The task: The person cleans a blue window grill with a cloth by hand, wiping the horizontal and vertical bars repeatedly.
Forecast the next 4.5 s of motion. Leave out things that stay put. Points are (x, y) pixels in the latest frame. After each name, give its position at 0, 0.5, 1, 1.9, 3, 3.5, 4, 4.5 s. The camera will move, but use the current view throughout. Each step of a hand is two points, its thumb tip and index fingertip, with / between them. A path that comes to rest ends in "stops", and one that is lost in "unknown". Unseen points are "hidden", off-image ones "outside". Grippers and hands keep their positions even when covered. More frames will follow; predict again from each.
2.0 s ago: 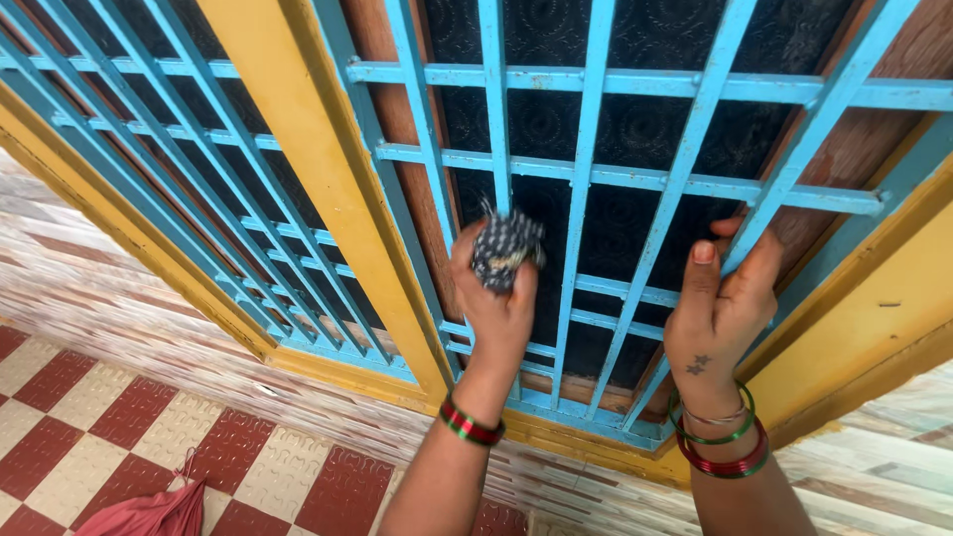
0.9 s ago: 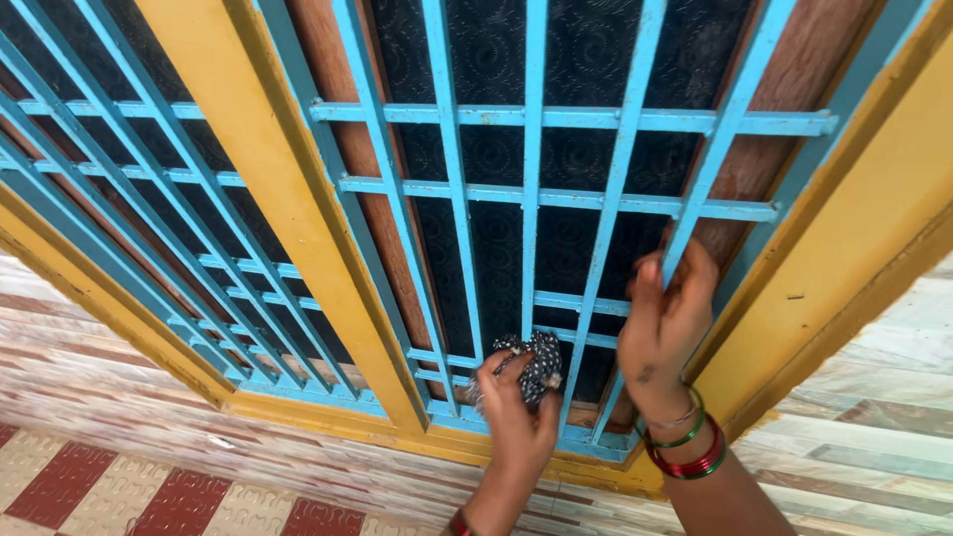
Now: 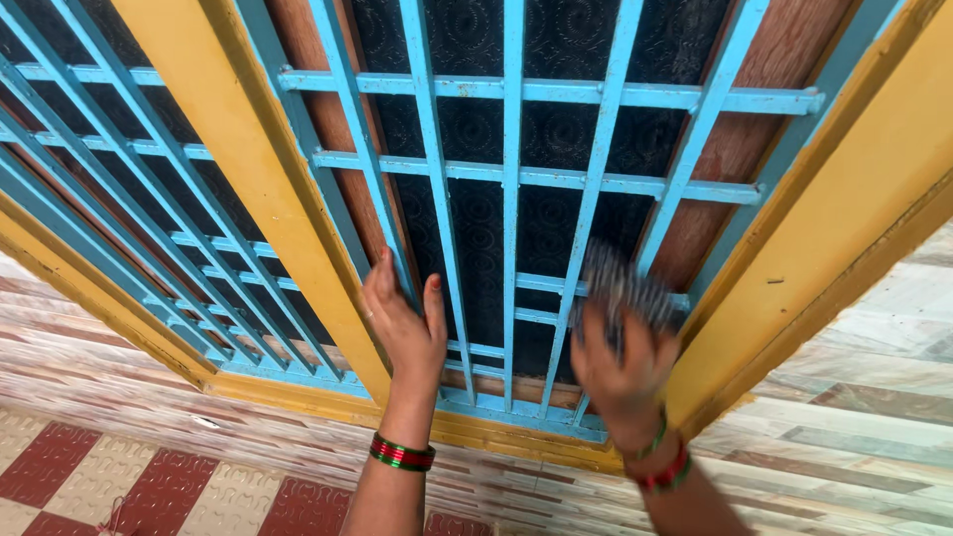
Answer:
dark polka-dot cloth: (628, 293) (612, 307) (581, 328) (528, 267) (464, 234) (410, 265) (417, 311) (412, 302)
left hand: (434, 279)/(386, 254) (420, 284)/(408, 268) (421, 284)/(411, 274) (428, 288)/(419, 282) (421, 303)/(414, 291) (412, 301)/(407, 289) (386, 299)/(415, 290) (373, 304)/(409, 287)
right hand: (585, 319)/(587, 304) (606, 351)/(639, 319) (574, 354)/(587, 331) (485, 297)/(525, 271) (443, 266)/(442, 232) (409, 303)/(398, 277) (411, 338)/(405, 316) (410, 321)/(401, 302)

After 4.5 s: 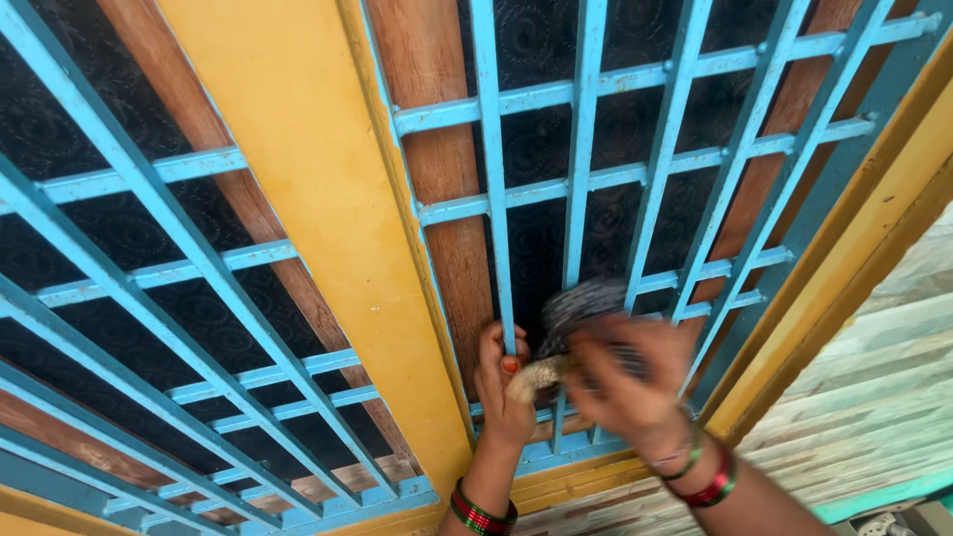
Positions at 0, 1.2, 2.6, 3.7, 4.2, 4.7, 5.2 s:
dark polka-dot cloth: (581, 335) (551, 386) (733, 313) (631, 413) (646, 338) (637, 339) (586, 445)
right hand: (576, 359)/(580, 337) (559, 414)/(564, 397) (735, 321)/(759, 310) (610, 428)/(605, 415) (629, 366)/(616, 348) (643, 377)/(639, 351) (568, 483)/(563, 480)

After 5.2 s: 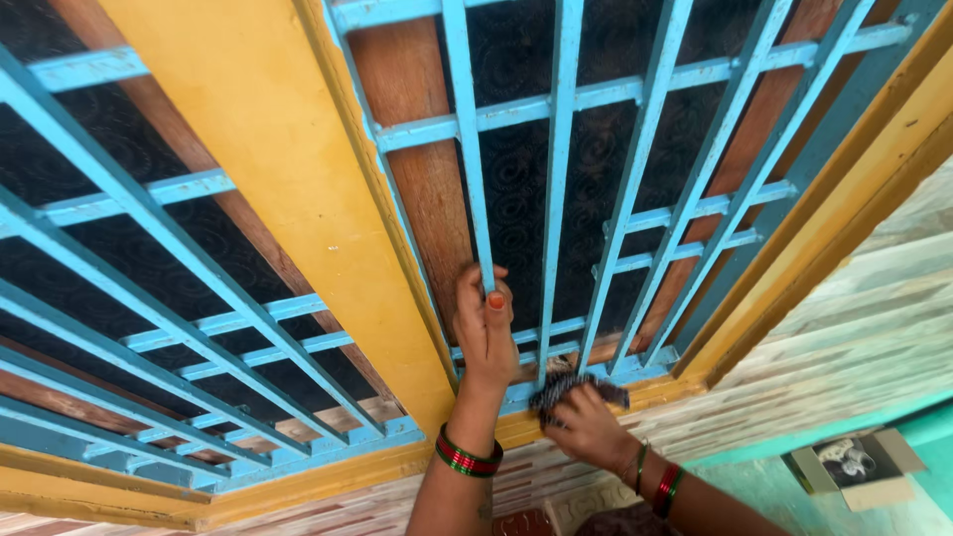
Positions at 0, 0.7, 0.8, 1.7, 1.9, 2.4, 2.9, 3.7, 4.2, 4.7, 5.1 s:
dark polka-dot cloth: (573, 392) (576, 385) (585, 355) (804, 239) (754, 170) (687, 275) (717, 284) (736, 166) (641, 324) (669, 304) (790, 211)
left hand: (494, 295)/(501, 268) (500, 294)/(502, 269) (500, 298)/(502, 274) (502, 297)/(498, 271) (501, 300)/(500, 273) (503, 300)/(500, 270) (504, 294)/(502, 273) (501, 298)/(490, 275) (504, 302)/(494, 279) (497, 305)/(495, 287) (475, 286)/(498, 313)
right hand: (552, 428)/(547, 425) (564, 428)/(557, 422) (578, 384)/(569, 380) (782, 257)/(813, 228) (615, 255)/(697, 184) (644, 307)/(656, 290) (680, 310)/(699, 293) (691, 215)/(713, 173) (621, 330)/(620, 318) (637, 313)/(643, 298) (778, 235)/(795, 218)

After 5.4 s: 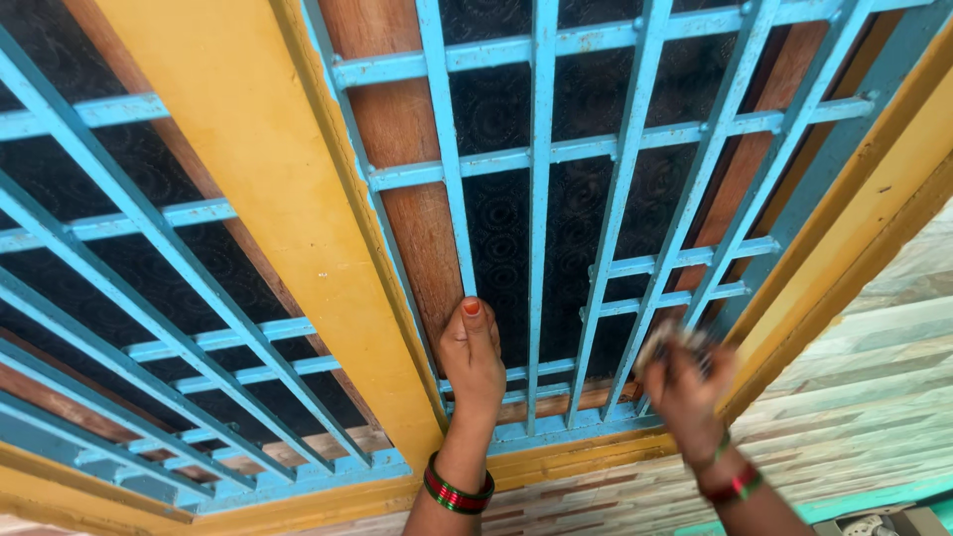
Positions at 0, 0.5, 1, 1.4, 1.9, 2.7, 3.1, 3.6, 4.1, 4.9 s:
dark polka-dot cloth: (677, 350) (737, 269) (680, 374) (648, 390) (669, 319) (629, 361) (648, 306) (638, 397) (646, 403) (573, 381)
left hand: (470, 308)/(493, 338) (471, 311)/(497, 336) (470, 309)/(491, 334) (477, 311)/(494, 334) (481, 317)/(494, 336) stops
right hand: (656, 357)/(669, 338) (726, 278)/(749, 259) (667, 390)/(677, 375) (617, 403)/(624, 391) (649, 344)/(664, 328) (590, 381)/(607, 370) (640, 322)/(648, 310) (628, 404)/(637, 395) (621, 408)/(629, 394) (561, 404)/(554, 390)

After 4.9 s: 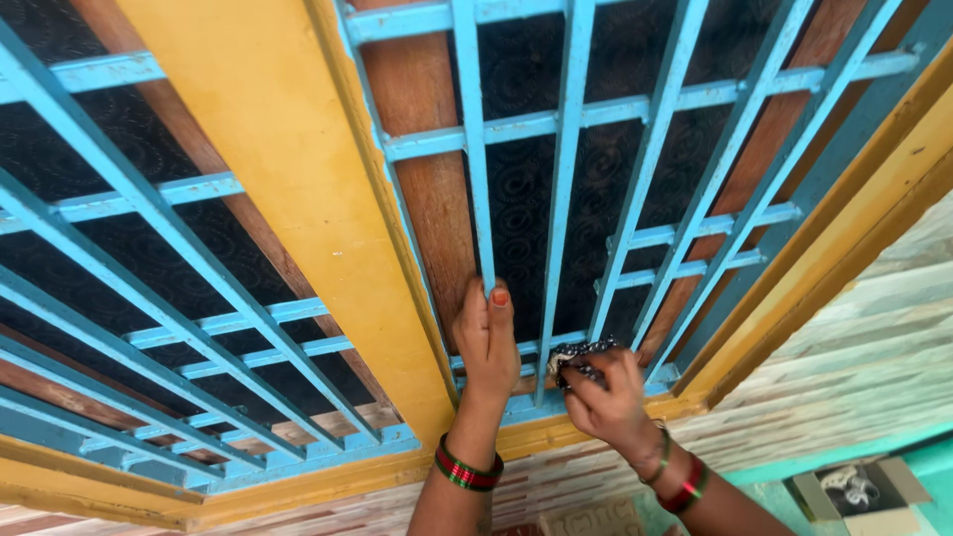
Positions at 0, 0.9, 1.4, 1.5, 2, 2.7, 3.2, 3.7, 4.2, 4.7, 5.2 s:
dark polka-dot cloth: (581, 360) (583, 363) (580, 373) (586, 383) (503, 419) (505, 278) (514, 332) (524, 375) (531, 254) (513, 355) (526, 368)
left hand: (499, 291)/(509, 302) (475, 310)/(506, 308) (477, 315)/(504, 314) (478, 314)/(504, 315) (570, 488)/(476, 424) (540, 277)/(522, 281) (536, 328)/(502, 326) (537, 368)/(526, 352) (547, 254)/(532, 244) (530, 358)/(507, 343) (539, 362)/(523, 350)
right hand: (567, 383)/(562, 370) (576, 398)/(569, 380) (559, 392)/(558, 381) (564, 415)/(561, 400) (531, 408)/(511, 360) (581, 263)/(557, 237) (588, 238)/(549, 237) (591, 239)/(547, 255) (581, 243)/(556, 235) (582, 242)/(545, 253) (586, 244)/(544, 256)

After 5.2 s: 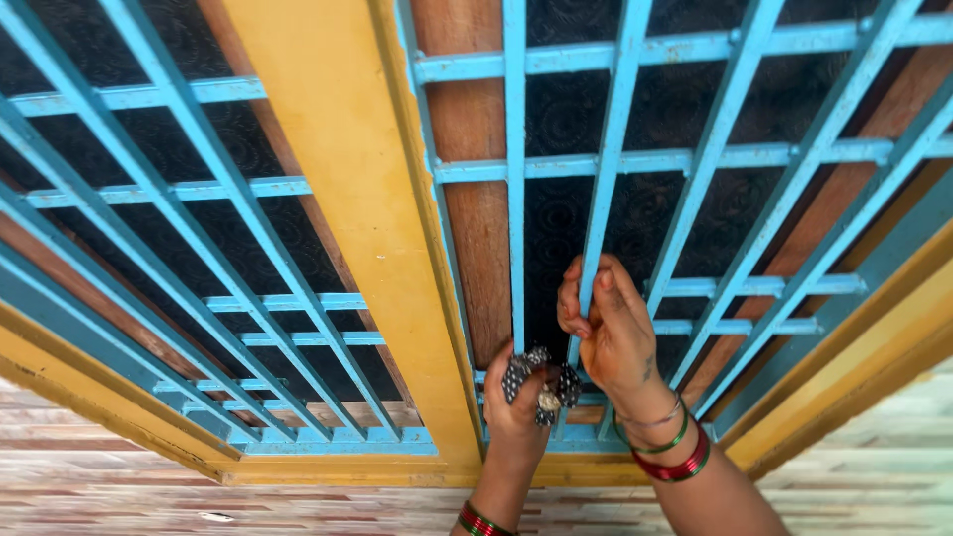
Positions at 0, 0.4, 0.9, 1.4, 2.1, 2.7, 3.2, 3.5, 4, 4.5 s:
dark polka-dot cloth: (543, 384) (521, 408) (655, 404) (792, 241) (813, 192) (724, 346) (833, 279) (837, 271) (821, 361) (815, 299)
left hand: (558, 381)/(542, 365) (543, 397)/(517, 381) (636, 491)/(621, 415) (548, 325)/(543, 296) (529, 325)/(546, 306) (523, 329)/(520, 299) (529, 323)/(525, 296) stops
right hand: (612, 271)/(571, 277) (564, 356)/(595, 295) (648, 436)/(669, 388) (749, 260)/(813, 201) (765, 213)/(842, 171) (685, 363)/(678, 346) (860, 277)/(893, 243) (807, 275)/(870, 248) (803, 368)/(855, 367) (784, 317)/(783, 284)

